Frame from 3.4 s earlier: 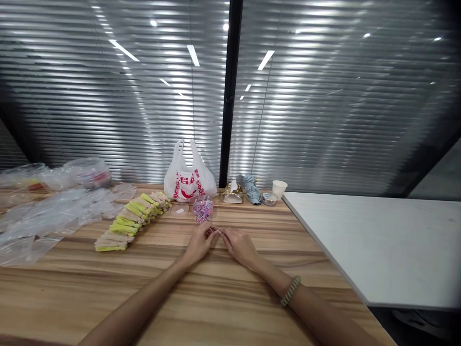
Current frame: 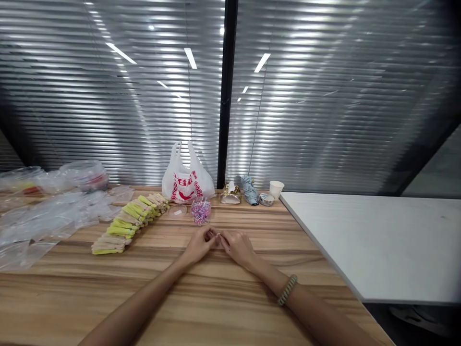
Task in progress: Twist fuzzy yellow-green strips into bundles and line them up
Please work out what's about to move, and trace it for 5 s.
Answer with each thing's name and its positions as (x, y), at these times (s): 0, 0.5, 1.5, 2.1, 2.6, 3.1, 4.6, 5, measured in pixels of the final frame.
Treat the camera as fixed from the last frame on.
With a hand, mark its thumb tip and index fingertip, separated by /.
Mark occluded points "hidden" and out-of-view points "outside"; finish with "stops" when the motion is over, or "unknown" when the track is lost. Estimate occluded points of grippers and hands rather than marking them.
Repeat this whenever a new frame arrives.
left hand: (219, 237)/(219, 238) (218, 235)/(218, 235) (218, 234)/(217, 238) (220, 235)/(219, 237) (215, 228)/(215, 228) (134, 217)/(141, 215) (224, 239)/(227, 235) (224, 239)/(228, 235)
right hand: (222, 239)/(223, 242) (222, 239)/(220, 240) (222, 238)/(220, 235) (223, 237)/(222, 237) (223, 236)/(222, 238) (221, 238)/(222, 240) (227, 230)/(223, 228) (228, 231)/(222, 228)

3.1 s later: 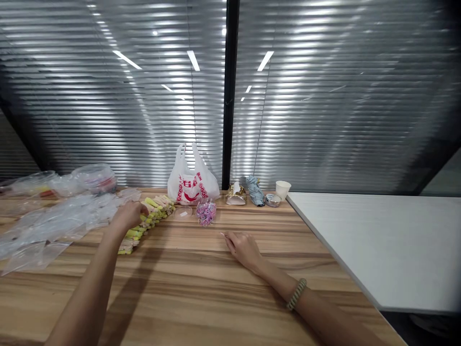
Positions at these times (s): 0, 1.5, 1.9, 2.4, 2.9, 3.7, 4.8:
left hand: (140, 218)/(147, 215) (229, 240)/(232, 236) (229, 240)/(233, 236) (226, 238)/(228, 226) (227, 237)/(229, 228) (228, 240)/(230, 233) (228, 242)/(230, 235)
right hand: (227, 238)/(228, 240) (233, 230)/(228, 228) (233, 231)/(227, 229) (233, 232)/(226, 229) (233, 231)/(228, 228) (231, 234)/(231, 235) (231, 234)/(231, 235)

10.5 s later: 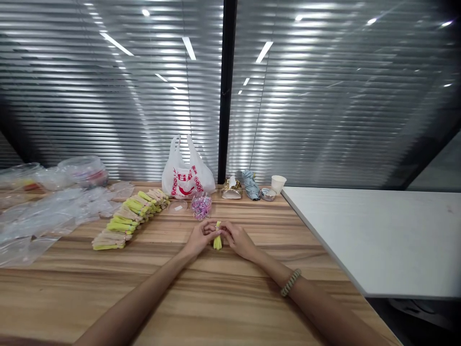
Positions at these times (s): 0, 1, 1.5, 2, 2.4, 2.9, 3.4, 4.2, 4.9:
fuzzy yellow-green bundle: (218, 236) (218, 235) (217, 234) (217, 232) (216, 232) (144, 193) (146, 195) hidden hidden
left hand: (222, 232)/(219, 223) (221, 230)/(220, 226) (221, 230)/(223, 225) (222, 230)/(228, 226) (221, 228)/(224, 222) (143, 196)/(151, 194) (145, 199)/(153, 192) (217, 229)/(220, 215) (220, 232)/(222, 234)
right hand: (223, 232)/(217, 229) (224, 228)/(219, 226) (224, 227)/(221, 226) (227, 225)/(224, 225) (229, 223)/(226, 223) (222, 229)/(222, 229) stops

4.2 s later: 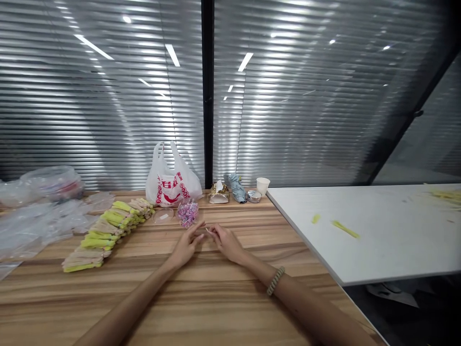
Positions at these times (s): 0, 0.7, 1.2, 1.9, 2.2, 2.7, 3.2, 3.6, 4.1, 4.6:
small pink tie: (207, 229) (209, 236) (204, 235) (203, 234) (204, 234) (202, 233) (193, 224) hidden hidden hidden
fuzzy yellow-green strip: (346, 230) (346, 230) (346, 230) (325, 219) (334, 224) (269, 210) (206, 234) (208, 237) stops
fuzzy yellow-green strip: (316, 219) (316, 219) (316, 219) hidden hidden hidden (203, 225) (206, 226) (203, 227) (207, 226)
left hand: (205, 237)/(207, 223) (207, 240)/(210, 241) (206, 237)/(207, 239) (205, 235)/(205, 237) (206, 235)/(206, 238) (204, 234)/(205, 236) (195, 226)/(197, 226) (199, 227)/(202, 228) (205, 234)/(198, 236) (204, 233)/(198, 235)
right hand: (212, 233)/(208, 233) (211, 235)/(207, 234) (259, 206)/(254, 202) (330, 222)/(330, 225) (342, 227)/(339, 229) (274, 211)/(271, 212) (207, 229)/(206, 229) (208, 228)/(207, 228) (206, 231)/(205, 232) (209, 227)/(208, 230)

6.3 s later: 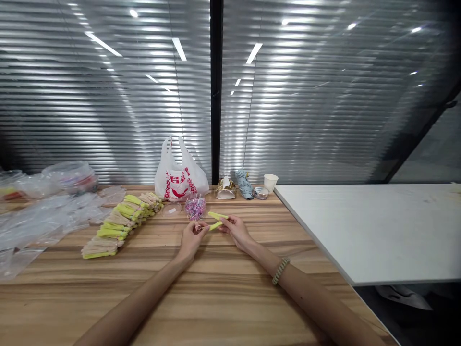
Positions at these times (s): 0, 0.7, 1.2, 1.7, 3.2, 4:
fuzzy yellow-green strip: (217, 216) (214, 218) (211, 221) (210, 220) (208, 221) (207, 223)
right hand: (220, 218)/(221, 220) (218, 222)/(218, 224) (214, 227)/(212, 225) (214, 227)/(210, 218) stops

